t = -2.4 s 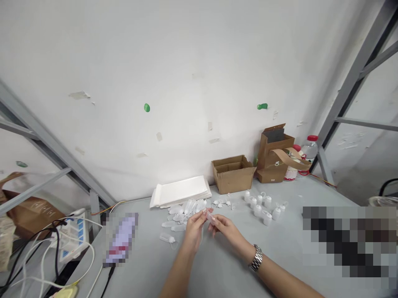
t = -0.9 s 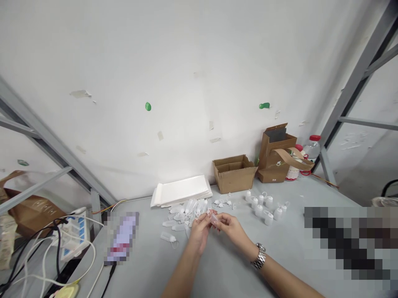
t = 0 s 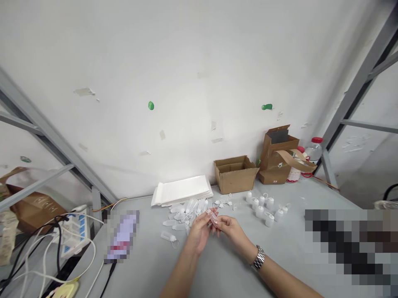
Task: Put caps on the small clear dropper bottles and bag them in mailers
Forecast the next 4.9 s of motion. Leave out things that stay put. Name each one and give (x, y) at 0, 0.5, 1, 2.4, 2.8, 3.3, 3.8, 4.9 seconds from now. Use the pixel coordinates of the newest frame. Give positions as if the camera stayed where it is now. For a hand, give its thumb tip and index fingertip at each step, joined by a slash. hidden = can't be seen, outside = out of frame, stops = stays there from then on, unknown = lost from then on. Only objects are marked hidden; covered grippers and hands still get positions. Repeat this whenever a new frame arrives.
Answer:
small clear dropper bottle: (213, 218) (214, 220) (216, 217) (215, 217) (213, 217) (214, 217) (221, 207) (217, 210)
left hand: (211, 213)/(214, 210) (213, 215)/(214, 211) (197, 205)/(197, 204) (198, 210)/(199, 211) (197, 206)/(198, 209) (207, 211)/(208, 213) (205, 213)/(207, 207) (200, 208)/(202, 207)
right hand: (213, 220)/(214, 229) (212, 221)/(213, 226) (216, 215)/(215, 220) (214, 216)/(214, 222) (212, 220)/(212, 222) (216, 218)/(209, 216) (220, 210)/(220, 213) (217, 216)/(220, 215)

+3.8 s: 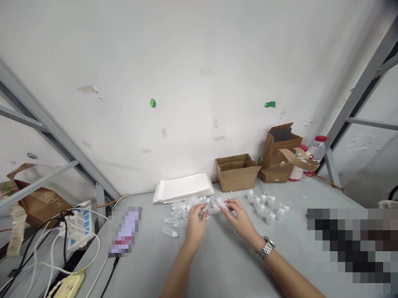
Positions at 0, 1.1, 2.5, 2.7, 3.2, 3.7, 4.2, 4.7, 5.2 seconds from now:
small clear dropper bottle: (222, 204) (218, 208) (216, 216) stops
right hand: (222, 207)/(222, 210) (218, 213)/(221, 213) (216, 217)/(218, 219) (215, 214)/(217, 223) (217, 212)/(216, 226) (216, 213)/(217, 226) (217, 211)/(216, 223) (217, 213)/(217, 225) (215, 215)/(218, 225)

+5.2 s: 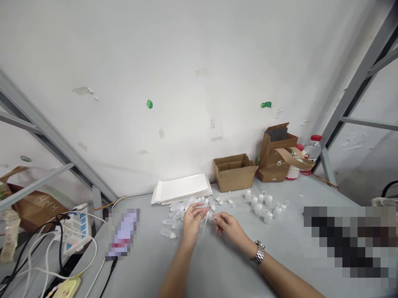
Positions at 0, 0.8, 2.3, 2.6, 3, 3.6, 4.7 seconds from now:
small clear dropper bottle: (211, 216) (217, 210) (213, 215) (213, 215) (214, 215) (213, 215) (258, 225)
left hand: (207, 209)/(203, 205) (212, 212)/(213, 217) (200, 205)/(202, 203) (202, 205)/(203, 204) (205, 207)/(206, 203) (204, 207)/(207, 207) (186, 202)/(186, 199)
right hand: (213, 215)/(216, 225) (219, 211)/(218, 213) (216, 219)/(214, 215) (216, 219)/(215, 216) (217, 217)/(215, 215) (216, 219)/(214, 218) (254, 229)/(259, 232)

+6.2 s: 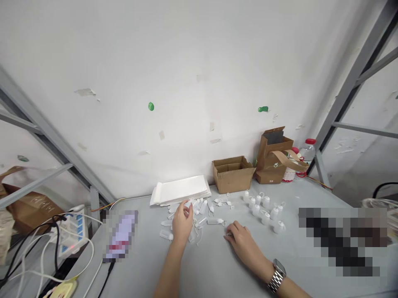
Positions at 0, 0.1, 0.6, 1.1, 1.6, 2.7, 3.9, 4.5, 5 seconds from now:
small clear dropper bottle: (215, 221) (215, 221) (215, 222) (243, 211) stops
small clear dropper bottle: hidden hidden hidden hidden hidden (207, 207) (253, 223) stops
left hand: (192, 205)/(190, 201) (190, 205)/(189, 201) (196, 208)/(196, 205) (203, 213)/(204, 209) (202, 213)/(203, 207) (201, 212)/(202, 206) (196, 209)/(196, 204) (186, 205)/(186, 201) (161, 195)/(151, 202)
right hand: (229, 234)/(227, 236) (221, 237)/(220, 239) (219, 223)/(219, 219) (244, 209)/(245, 212) (246, 207)/(246, 211) (212, 209)/(207, 207) (252, 224)/(253, 221) (246, 237)/(251, 231) (210, 227)/(206, 222)

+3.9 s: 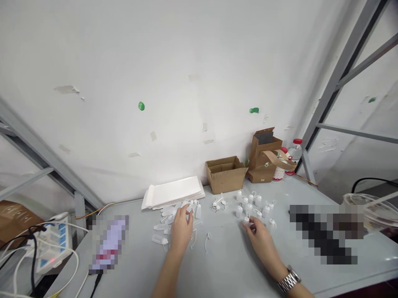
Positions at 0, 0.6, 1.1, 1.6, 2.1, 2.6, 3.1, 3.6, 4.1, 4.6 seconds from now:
white bubble mailer: (173, 192) (173, 192) (175, 191) (169, 186) (225, 276) (227, 267) (227, 270) (228, 270) (231, 273) (236, 277)
left hand: (190, 211)/(190, 205) (180, 208)/(179, 204) (153, 198)/(143, 206) (134, 186)/(140, 188) (208, 218)/(206, 226) (208, 220)/(208, 231) (209, 221)/(213, 233) (208, 218)/(213, 228) (211, 221)/(214, 233) (232, 252)/(233, 239)
right hand: (245, 223)/(247, 220) (240, 236)/(245, 230) (204, 229)/(200, 225) (232, 220)/(227, 214) (253, 215)/(252, 211) (241, 216)/(239, 217) (226, 217)/(223, 217) (213, 213)/(214, 221) (213, 219)/(217, 228) (223, 220)/(226, 227)

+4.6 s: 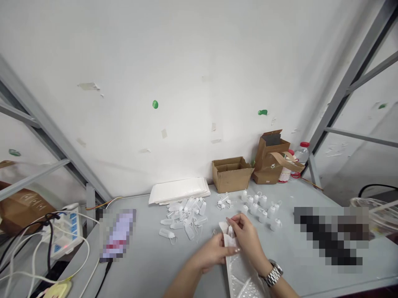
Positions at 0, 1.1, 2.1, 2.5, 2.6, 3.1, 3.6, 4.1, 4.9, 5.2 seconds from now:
small clear dropper bottle: (244, 210) (244, 210) (244, 210) (252, 212) (244, 217) hidden hidden hidden hidden hidden
white bubble mailer: (243, 271) (239, 263) (239, 265) (238, 265) (238, 266) (238, 265) (227, 240) (214, 243) (209, 269) (181, 268)
left hand: (238, 247)/(239, 236) (234, 247)/(235, 229) (242, 257)/(238, 236) (242, 256)/(237, 234) (243, 258)/(238, 232) (244, 259)/(241, 238) (232, 233)/(223, 217) (224, 243)/(218, 230) (205, 234)/(204, 234) unknown
right hand: (229, 218)/(231, 224) (230, 210)/(226, 212) (263, 209)/(267, 212) (254, 208)/(253, 213) (246, 210)/(244, 215) (230, 231)/(236, 240) (231, 264)/(224, 225) (246, 241)/(226, 220) (216, 244)/(217, 245) (215, 233)/(207, 219)

